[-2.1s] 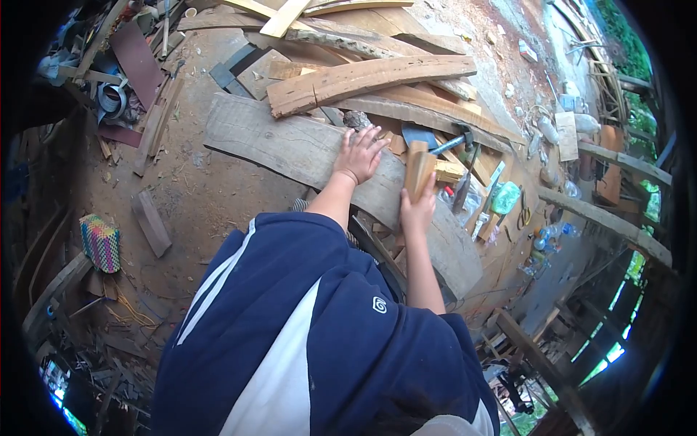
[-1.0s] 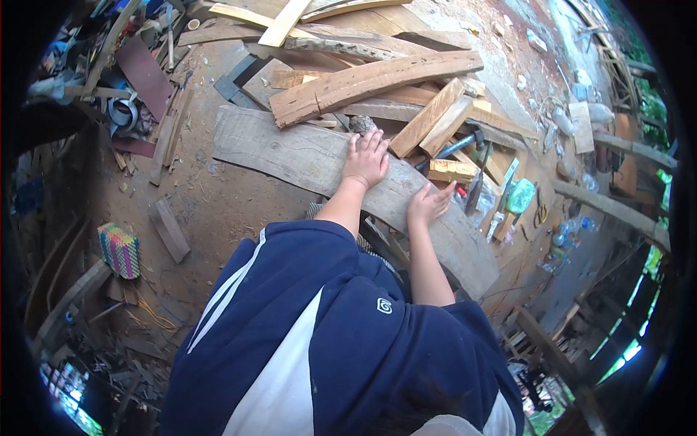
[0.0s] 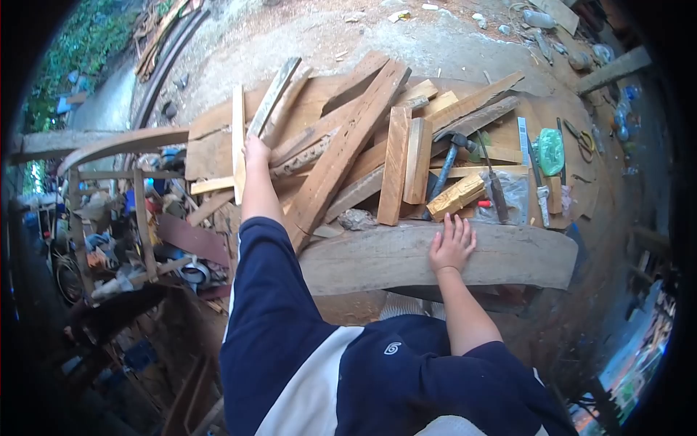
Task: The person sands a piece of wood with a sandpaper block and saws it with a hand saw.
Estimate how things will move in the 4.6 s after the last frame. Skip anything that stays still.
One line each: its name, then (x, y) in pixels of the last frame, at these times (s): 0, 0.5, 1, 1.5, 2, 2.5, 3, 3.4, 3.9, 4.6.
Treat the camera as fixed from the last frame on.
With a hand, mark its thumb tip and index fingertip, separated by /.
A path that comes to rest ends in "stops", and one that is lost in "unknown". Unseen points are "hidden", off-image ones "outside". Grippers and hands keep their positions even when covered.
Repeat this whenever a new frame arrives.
long rough wooden stick: (282, 108) (303, 135) (424, 262) (514, 264) (521, 259) (523, 256) (517, 253) (521, 272) (542, 274) (535, 264)
hand saw with white wrapped handle: (539, 183) (539, 183) (539, 183) (539, 183) (537, 186) (584, 240) (584, 250) (577, 266) (585, 297) (570, 298)
left hand: (265, 146)/(256, 140) (302, 194)/(301, 198) (459, 295)/(462, 291) (504, 284)/(502, 275) (509, 249)/(512, 229) (507, 251)/(512, 233) (506, 249)/(507, 232) (529, 279)/(532, 265) (563, 283)/(565, 276) (579, 264)/(579, 252)
right hand: (438, 234)/(449, 214) (440, 233)/(452, 215) (457, 279)/(448, 275) (547, 270)/(546, 267) (545, 209)/(548, 208) (583, 258)/(581, 255) (577, 267)/(577, 268) (569, 279)/(567, 282) (574, 299)/(570, 298) (566, 316)/(568, 312)

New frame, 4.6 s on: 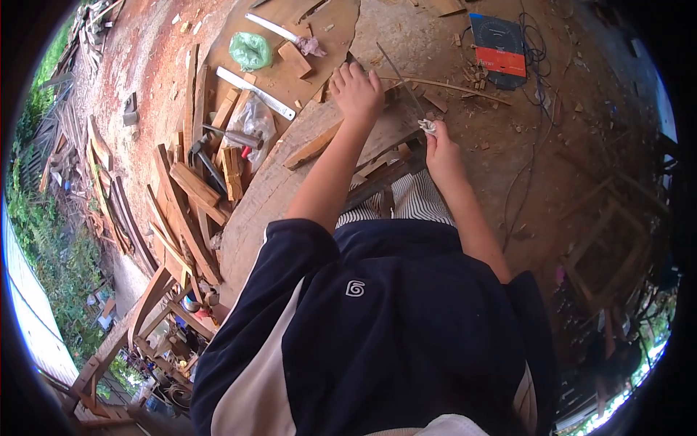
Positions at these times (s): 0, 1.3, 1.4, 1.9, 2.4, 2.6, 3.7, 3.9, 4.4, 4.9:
long rough wooden stick: (340, 128) (338, 113) (336, 114) (337, 118) (336, 116) stops
hand saw with white wrapped handle: (417, 109) (417, 118) (416, 117) (413, 116) (410, 115) (405, 106) (416, 123) (411, 117) (416, 126) (418, 131)
left hand: (372, 73)/(357, 64) (363, 75)/(360, 85) stops
right hand: (429, 134)/(433, 126) (428, 143)/(431, 133) (427, 141)/(430, 132) (424, 140)/(429, 131) (419, 139)/(424, 130) (416, 132)/(421, 124) (425, 148)/(430, 139) (421, 143)/(425, 135) (425, 151)/(429, 141) (429, 157)/(432, 146)

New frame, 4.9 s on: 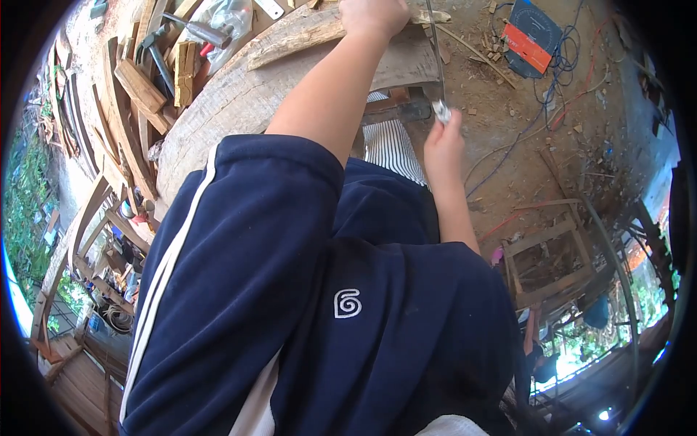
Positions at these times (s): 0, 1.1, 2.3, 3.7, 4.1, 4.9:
hand saw with white wrapped handle: (441, 87) (438, 60) (435, 50) (440, 51) (440, 47) (447, 68)
right hand: (438, 119)/(446, 108) (437, 93)/(444, 86) (439, 86)/(444, 76) (444, 87)/(451, 86) (446, 77)/(451, 78) (451, 102)/(460, 100)

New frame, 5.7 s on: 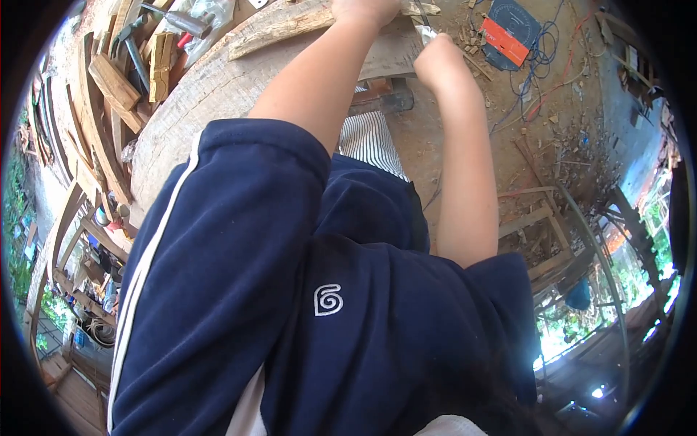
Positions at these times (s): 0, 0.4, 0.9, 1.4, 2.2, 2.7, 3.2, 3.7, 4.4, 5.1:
hand saw with white wrapped handle: (424, 23) (425, 20) (422, 20) (430, 36) (434, 65) (441, 69) (427, 30) (424, 27) (428, 40) (433, 62)
right hand: (431, 58)/(438, 53) (428, 60)/(436, 61) (429, 57)/(436, 59) (435, 74)/(441, 73) (433, 98)/(438, 96) (440, 99)/(444, 98) (430, 70)/(434, 71) (428, 71)/(431, 70) (430, 82)/(435, 78) (435, 99)/(437, 96)

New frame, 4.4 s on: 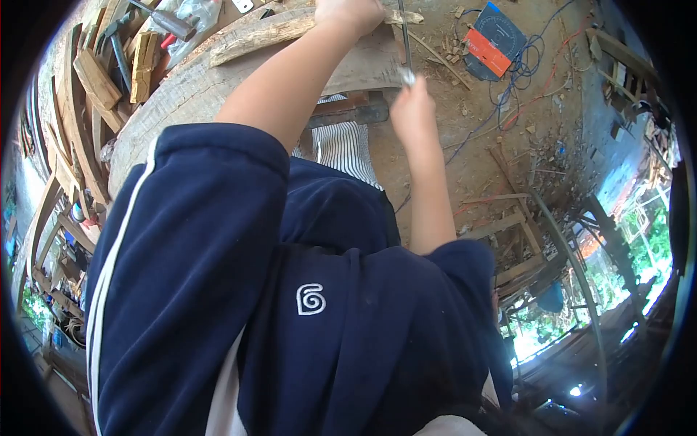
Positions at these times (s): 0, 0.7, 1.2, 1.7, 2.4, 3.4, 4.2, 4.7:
long rough wooden stick: (313, 21) (309, 21) (310, 24) (298, 24) (309, 24) stops
hand saw with white wrapped handle: (407, 57) (410, 78) (410, 73) (405, 61) (409, 78) (410, 67) (414, 92) (403, 28)
right hand: (405, 98)/(411, 94) (409, 115)/(412, 111) (405, 96)/(407, 89) (405, 91)/(409, 86) (406, 94)/(411, 85) (403, 85)/(407, 79) (411, 105)/(409, 96) (405, 74)/(404, 71)

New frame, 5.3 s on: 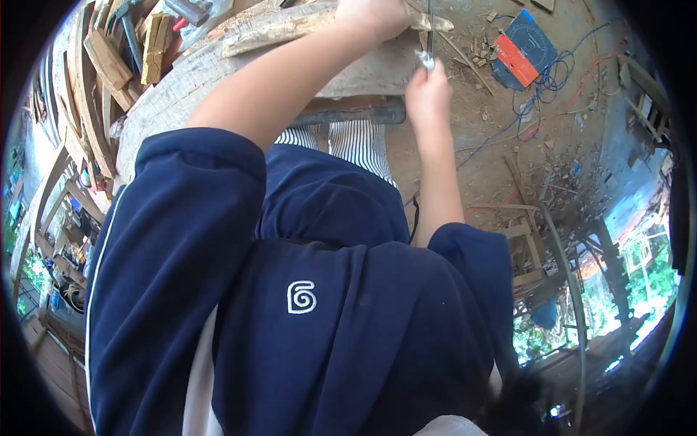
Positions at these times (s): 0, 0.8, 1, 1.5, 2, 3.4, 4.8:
long rough wooden stick: (333, 17) (336, 27) (337, 26) (337, 25) (336, 25) (336, 32) (335, 32)
hand saw with white wrapped handle: (430, 44) (433, 91) (429, 90) (432, 81) (426, 97) (432, 71) (429, 106)
left hand: (402, 3)/(389, 8) (407, 12)/(392, 16) (407, 13)/(392, 15) (409, 14)/(392, 15) (407, 12)/(390, 13) (407, 13)/(392, 22) (407, 14)/(391, 20)
right hand: (422, 87)/(422, 84) (425, 104)/(425, 96) (421, 115)/(424, 107) (425, 97)/(425, 96) (420, 116)/(421, 107) (424, 100)/(425, 95) (422, 128)/(423, 126)

